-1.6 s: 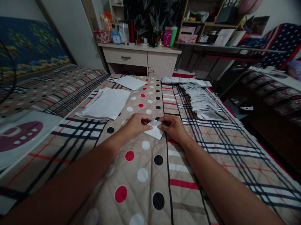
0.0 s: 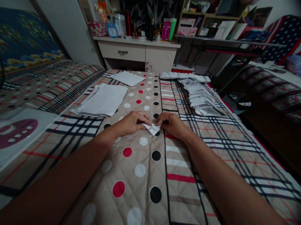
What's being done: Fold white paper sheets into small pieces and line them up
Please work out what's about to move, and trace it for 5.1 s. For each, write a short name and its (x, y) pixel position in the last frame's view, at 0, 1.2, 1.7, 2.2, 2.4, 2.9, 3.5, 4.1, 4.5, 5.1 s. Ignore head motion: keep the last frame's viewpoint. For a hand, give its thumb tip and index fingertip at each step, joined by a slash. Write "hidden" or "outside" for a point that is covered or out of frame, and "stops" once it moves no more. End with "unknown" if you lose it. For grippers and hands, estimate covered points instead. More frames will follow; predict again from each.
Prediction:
folded white paper piece with black writing: (152, 129) (150, 128) (152, 123) (150, 122) (152, 122) (150, 116) (152, 112) (158, 128) (156, 121) (155, 118)
left hand: (148, 127)/(153, 127) (153, 132)/(155, 125) (154, 122)/(152, 123) (149, 112)/(150, 124) (152, 113)/(151, 123) (157, 120)/(152, 119) (153, 115)/(149, 120) (156, 126)/(150, 132) (153, 121)/(150, 127) (149, 120)/(151, 122)
right hand: (159, 126)/(157, 127) (156, 128)/(156, 124) (154, 125)/(160, 125) (153, 123)/(160, 124) (153, 122)/(159, 123) (155, 117)/(159, 122) (154, 117)/(159, 120) (154, 115)/(162, 126) (158, 111)/(158, 121) (157, 116)/(152, 118)

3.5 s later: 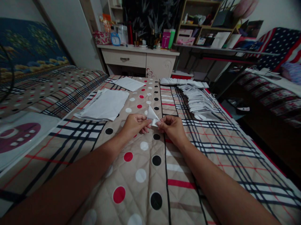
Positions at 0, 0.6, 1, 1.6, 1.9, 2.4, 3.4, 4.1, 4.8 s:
folded white paper piece with black writing: (153, 117) (158, 133) (157, 126) (155, 122) (155, 123) (155, 125) (157, 126) (157, 127) (154, 119)
left hand: (153, 120)/(150, 125) (156, 131)/(151, 137) (154, 125)/(151, 132) (150, 124)/(152, 126) (150, 126)/(151, 129) (150, 127)/(150, 132) (151, 128)/(153, 131) (150, 128)/(163, 117) (153, 124)/(148, 124)
right hand: (155, 122)/(159, 124) (155, 120)/(163, 130) (159, 116)/(158, 126) (158, 121)/(153, 123) (157, 119)/(155, 126) (158, 118)/(159, 127) (160, 118)/(162, 127) (156, 127)/(156, 120) (158, 118)/(158, 125)

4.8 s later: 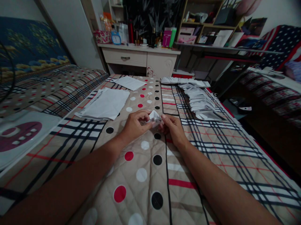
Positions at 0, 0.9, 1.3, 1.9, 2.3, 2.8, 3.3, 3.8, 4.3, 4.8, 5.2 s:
folded white paper piece with black writing: (155, 118) (152, 123) (152, 127) (152, 127) (148, 131) (153, 115) (149, 120) (151, 121) (150, 126) (155, 119) (151, 120)
left hand: (154, 123)/(149, 123) (154, 119)/(150, 122) (155, 122)/(149, 124) (156, 120)/(152, 116) (154, 122)/(154, 122) (159, 120)/(155, 117) (155, 114)/(151, 120) (152, 112)/(149, 122) (151, 111)/(149, 124) (154, 118)/(157, 117) (154, 118)/(155, 116)
right hand: (159, 117)/(159, 124) (154, 121)/(157, 128) (154, 121)/(157, 122) (155, 121)/(160, 124) (150, 127)/(155, 131) (157, 116)/(160, 126) (147, 127)/(152, 133) (149, 126)/(153, 133) (154, 120)/(156, 130) (159, 118)/(157, 115) (158, 119)/(155, 118)

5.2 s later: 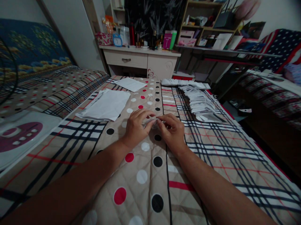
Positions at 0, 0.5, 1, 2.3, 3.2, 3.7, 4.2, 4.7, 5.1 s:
folded white paper piece with black writing: (152, 121) (151, 123) (153, 122) (153, 122) (153, 122) (155, 122) (157, 124) (155, 125) (153, 128)
left hand: (155, 120)/(156, 117) (154, 120)/(156, 119) (148, 119)/(151, 119) (143, 119)/(148, 118) (151, 125)/(148, 121) (152, 125)/(154, 119) (152, 127)/(152, 126) (154, 125)/(154, 120) (152, 122)/(151, 125)
right hand: (159, 120)/(156, 120) (157, 122)/(154, 120) (160, 120)/(155, 120) (164, 121)/(158, 119) (161, 127)/(164, 129) (155, 128)/(158, 119) (155, 129)/(156, 123) (155, 127)/(157, 126) (156, 123)/(157, 127)

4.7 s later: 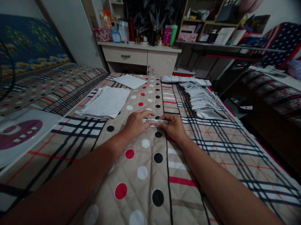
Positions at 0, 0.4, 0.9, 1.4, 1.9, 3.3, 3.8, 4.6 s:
folded white paper piece with black writing: (156, 122) (153, 125) (153, 123) (154, 123) (157, 122) (152, 124) (150, 126) (150, 123)
left hand: (154, 122)/(155, 117) (153, 119)/(152, 122) (149, 118)/(146, 121) (145, 119)/(151, 120) (149, 123)/(155, 121) (147, 120)/(148, 122) (147, 115)/(145, 116) (143, 112)/(140, 119)
right hand: (156, 124)/(158, 123) (156, 120)/(157, 124) (159, 119)/(160, 123) (163, 119)/(161, 118) (164, 117)/(162, 117) (161, 121)/(159, 122) (160, 121)/(160, 124) (161, 119)/(160, 124)

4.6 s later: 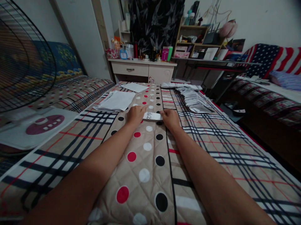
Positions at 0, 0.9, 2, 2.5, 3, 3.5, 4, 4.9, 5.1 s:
folded white paper piece with black writing: (152, 116) (155, 114) (156, 113) (179, 112) (196, 109) (199, 109) (200, 106) stops
flat white paper sheet: (118, 101) (118, 101) (118, 101) (118, 101) (118, 101) (118, 101) (118, 101) (120, 97) (124, 97)
left hand: (147, 107)/(144, 114) (153, 114)/(154, 113) (152, 116)/(152, 110) (157, 116)/(157, 111) (156, 116)/(158, 114) (156, 117)/(158, 116) (141, 109)/(140, 102) (122, 101)/(120, 106) (132, 104)/(135, 104)
right hand: (162, 112)/(161, 116) (160, 111)/(161, 114) (164, 115)/(161, 115) (184, 112)/(184, 112) (201, 108)/(203, 108) (202, 111)/(205, 107) (159, 115)/(157, 114) (160, 116)/(157, 116) (161, 115)/(158, 106)

